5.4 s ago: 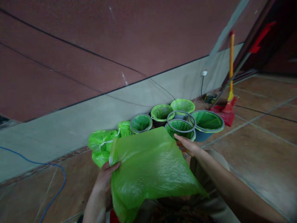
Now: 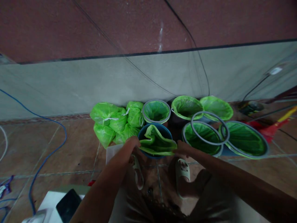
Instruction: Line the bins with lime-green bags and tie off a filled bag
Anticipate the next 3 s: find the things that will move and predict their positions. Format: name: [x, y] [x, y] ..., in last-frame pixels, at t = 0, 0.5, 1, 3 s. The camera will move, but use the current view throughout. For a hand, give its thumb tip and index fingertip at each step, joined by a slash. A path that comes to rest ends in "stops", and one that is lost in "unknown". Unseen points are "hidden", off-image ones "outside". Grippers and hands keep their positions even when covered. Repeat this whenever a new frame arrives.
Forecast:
right hand: [172, 151]/[173, 146] [171, 139]/[169, 140] [176, 146]/[176, 139] [165, 126]/[164, 128]

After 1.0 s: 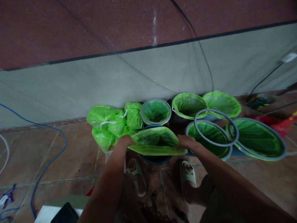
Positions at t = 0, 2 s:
left hand: [135, 145]/[132, 141] [145, 129]/[145, 132]
right hand: [178, 150]/[178, 142] [165, 128]/[165, 130]

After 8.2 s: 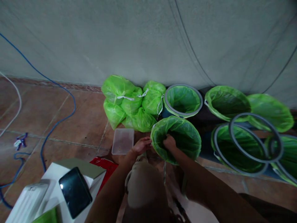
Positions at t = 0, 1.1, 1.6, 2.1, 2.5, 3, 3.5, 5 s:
lime-green plastic bag: [176, 139] [175, 141] [175, 142] [175, 141] [174, 140] [174, 142] [174, 142] [173, 145]
left hand: [152, 142]/[152, 141] [154, 132]/[153, 134] [151, 129]/[152, 132] [152, 132]/[151, 135] [159, 116]/[160, 119] [169, 120]/[167, 121] [170, 124]/[167, 112] [171, 121]/[169, 120]
right hand: [165, 140]/[164, 138] [158, 124]/[159, 130] [161, 124]/[162, 127] [163, 123]/[163, 126] [193, 116]/[190, 117] [184, 124]/[183, 123] unknown

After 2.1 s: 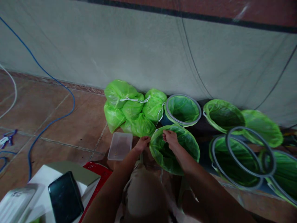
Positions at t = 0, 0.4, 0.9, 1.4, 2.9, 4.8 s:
left hand: [152, 139]/[151, 142] [160, 123]/[161, 126] [169, 128]/[167, 128] [170, 132]/[168, 119] [172, 129]/[169, 128] [154, 123]/[155, 129]
right hand: [163, 131]/[164, 133] [193, 126]/[190, 127] [184, 133]/[182, 131] unknown

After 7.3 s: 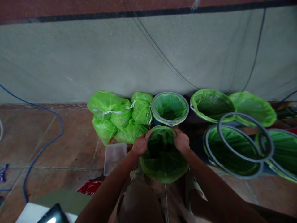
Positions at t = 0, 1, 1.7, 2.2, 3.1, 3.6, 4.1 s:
grey plastic bin ring: [246, 137] [252, 144] [168, 152] [165, 152] stops
left hand: [145, 143]/[151, 130] [136, 142]/[136, 138] [141, 130]/[142, 131] [143, 136]/[144, 134] [141, 136]/[142, 135] [142, 139]/[143, 140] [142, 138]/[143, 138]
right hand: [174, 133]/[173, 133] [222, 147]/[218, 145] [190, 145]/[192, 135] unknown

